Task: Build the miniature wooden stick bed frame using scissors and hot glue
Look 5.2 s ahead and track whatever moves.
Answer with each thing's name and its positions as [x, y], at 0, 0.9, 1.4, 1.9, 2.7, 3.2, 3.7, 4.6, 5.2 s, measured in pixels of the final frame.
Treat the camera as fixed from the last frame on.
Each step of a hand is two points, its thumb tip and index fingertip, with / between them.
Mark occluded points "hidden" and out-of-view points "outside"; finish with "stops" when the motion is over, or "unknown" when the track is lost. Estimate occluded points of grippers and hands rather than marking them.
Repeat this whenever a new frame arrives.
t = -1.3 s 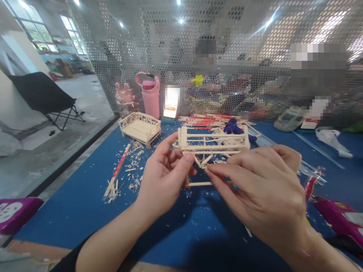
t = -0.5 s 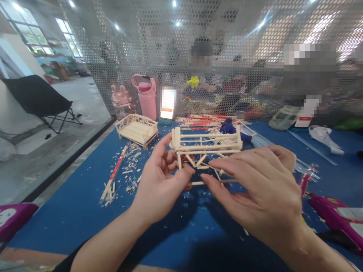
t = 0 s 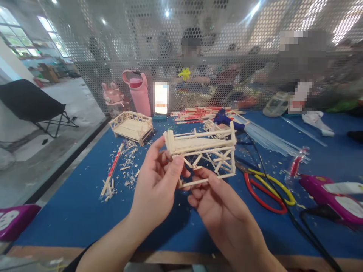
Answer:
miniature wooden stick bed frame: [201, 153] [209, 161] [209, 162] [212, 162] [184, 153] [165, 173] [175, 189] [180, 184] [180, 185]
left hand: [187, 155]/[174, 137] [196, 171]/[177, 145] [201, 174]/[171, 143] [204, 171]/[183, 148] [170, 175]/[168, 172] [203, 189]/[203, 192] [150, 234]/[158, 242] [181, 197]/[187, 202] [186, 201]/[187, 200]
right hand: [208, 175]/[195, 172] [208, 179]/[206, 181] [209, 182]/[205, 183] [213, 183]/[209, 182] [192, 143]/[200, 165] [163, 176]/[176, 181] [216, 157]/[210, 159] [191, 205]/[195, 198] [193, 200]/[196, 202]

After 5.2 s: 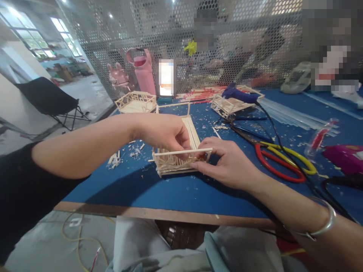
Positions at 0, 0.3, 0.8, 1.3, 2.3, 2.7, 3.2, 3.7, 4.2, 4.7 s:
miniature wooden stick bed frame: [179, 148] [180, 148] [180, 149] [180, 149] [180, 150] [180, 143] [180, 143] [180, 143] [180, 143] [178, 134]
short wooden stick piece: [151, 161] [151, 161] [151, 161] [151, 161] [151, 161] [151, 161] [177, 179] [214, 205] [210, 176] [201, 163]
left hand: [185, 161]/[187, 162] [186, 161]/[184, 161] [187, 161]/[182, 161] [186, 161]/[178, 159] [183, 145]/[191, 144] [139, 153]/[143, 149] [127, 154]/[126, 173] [207, 206]/[212, 212] [178, 162]/[184, 138] [186, 160]/[201, 120]
right hand: [193, 162]/[196, 164] [193, 161]/[196, 165] [195, 161]/[198, 165] [212, 157]/[207, 149] [228, 138]/[226, 133] [232, 123]/[235, 117] [250, 120]/[251, 121] [228, 207]/[209, 202] [216, 178]/[214, 186] [206, 163]/[205, 167]

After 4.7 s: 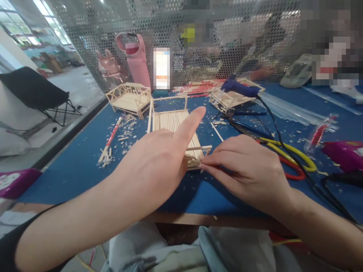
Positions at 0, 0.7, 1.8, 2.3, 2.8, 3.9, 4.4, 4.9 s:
left hand: [182, 159]/[199, 114] [183, 158]/[202, 118] [184, 159]/[210, 119] [184, 154]/[203, 116] [190, 151]/[206, 115] [185, 154]/[210, 113] [186, 153]/[214, 112] [193, 155]/[220, 116]
right hand: [204, 162]/[202, 167] [204, 159]/[204, 165] [207, 160]/[206, 167] [213, 163]/[211, 169] [206, 157]/[205, 162] [212, 160]/[214, 141] [201, 155]/[200, 163] [194, 157]/[190, 147]

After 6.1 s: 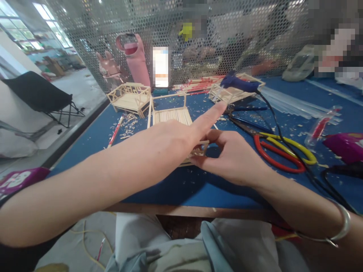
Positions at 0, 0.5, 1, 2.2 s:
miniature wooden stick bed frame: [172, 118] [172, 117] [183, 140] [173, 135]
left hand: [187, 151]/[224, 108] [191, 147]/[210, 108] [178, 148]/[217, 90] [176, 157]/[179, 155]

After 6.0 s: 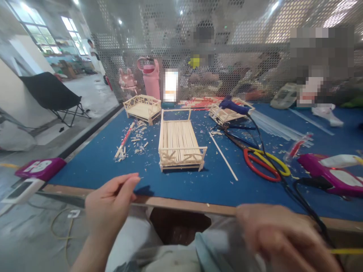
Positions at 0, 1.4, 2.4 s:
blue hot glue gun: [233, 107] hidden [245, 184]
left hand: [133, 177]/[134, 174] [167, 171]/[150, 142] [167, 173]/[151, 145]

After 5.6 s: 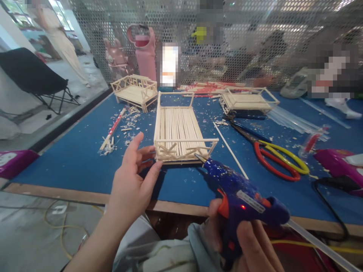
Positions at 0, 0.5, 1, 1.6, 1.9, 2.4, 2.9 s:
blue hot glue gun: hidden hidden hidden [244, 88] [253, 89] stops
left hand: [160, 162]/[141, 134] [160, 162]/[141, 134] [151, 159]/[138, 136] [153, 161]/[140, 137] [158, 156]/[145, 132] [113, 133]/[117, 135] [131, 128]/[136, 125]

